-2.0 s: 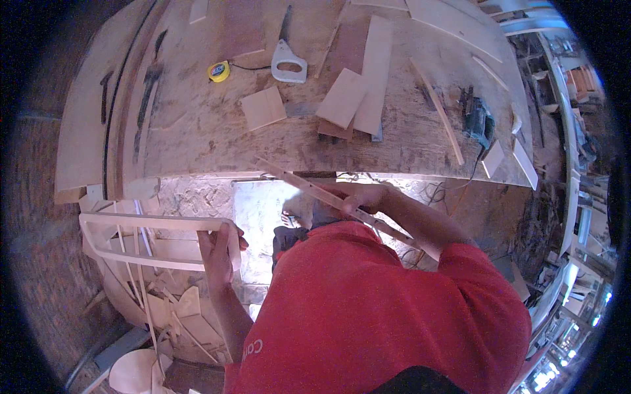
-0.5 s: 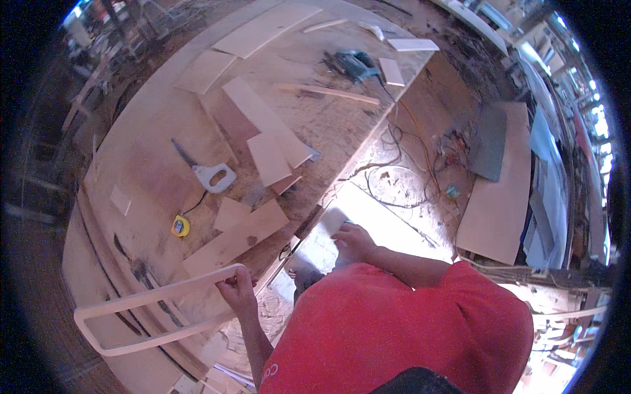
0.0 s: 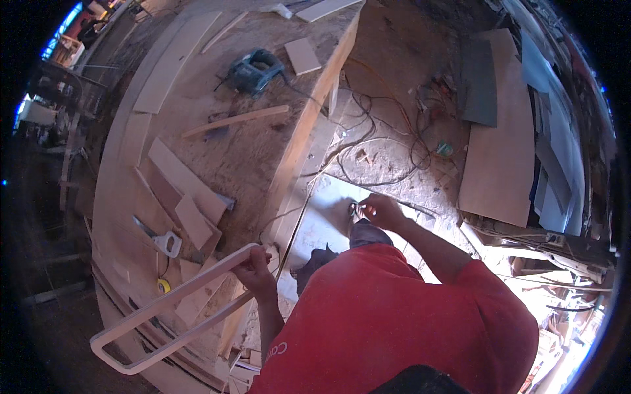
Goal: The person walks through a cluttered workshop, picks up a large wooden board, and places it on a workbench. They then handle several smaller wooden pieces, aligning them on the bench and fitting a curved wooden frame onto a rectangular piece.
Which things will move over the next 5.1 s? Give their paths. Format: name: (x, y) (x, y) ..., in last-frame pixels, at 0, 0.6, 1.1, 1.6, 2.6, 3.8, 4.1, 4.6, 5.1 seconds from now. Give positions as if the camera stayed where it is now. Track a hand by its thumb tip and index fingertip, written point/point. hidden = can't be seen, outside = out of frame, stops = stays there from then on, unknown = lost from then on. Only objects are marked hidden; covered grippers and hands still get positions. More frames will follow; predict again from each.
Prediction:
rounded rectangular wooden frame: (177, 310) (174, 213) (162, 188) (183, 182) (289, 317) outside (207, 381) (184, 356) (191, 347)
long rectangular plywood board: (200, 293) (200, 293) (200, 293) (200, 293) (200, 293) (200, 293) (195, 299) (221, 296) (222, 303)
blue pen: hidden (298, 1) (298, 1) (297, 5) (324, 19) (210, 277) (204, 294) (215, 294) (218, 302)
left hand: (255, 248)/(243, 248) (278, 166)/(264, 166) (255, 139)/(244, 141) (264, 130)/(257, 140) (289, 232)/(290, 242) (270, 330)/(272, 336) (238, 335)/(236, 338) (202, 332)/(203, 332) (196, 315)/(199, 314)
right hand: (365, 210)/(362, 206) (381, 156)/(380, 152) (363, 95)/(364, 94) (309, 8)/(307, 4) (324, 26)/(326, 23) (224, 277)/(199, 269) (220, 295)/(192, 286) (235, 294)/(224, 281) (238, 302)/(231, 290)

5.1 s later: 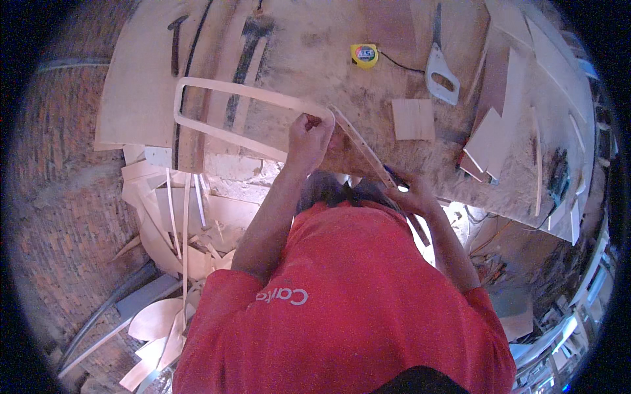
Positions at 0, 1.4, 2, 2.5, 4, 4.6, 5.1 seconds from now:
rounded rectangular wooden frame: (252, 118) (256, 113) (260, 107) (261, 106) (257, 102) stops
long rectangular plywood board: (375, 167) (363, 146) (363, 143) (367, 145) (388, 163) stops
blue pen: (393, 176) (368, 132) (369, 128) (373, 131) (428, 185) (388, 242) (387, 242)
right hand: (388, 193)/(388, 170) (372, 168)/(370, 145) (374, 165)/(370, 142) (374, 165)/(373, 147) (417, 194)/(417, 187) (380, 261)/(377, 253) (378, 262)/(376, 254)

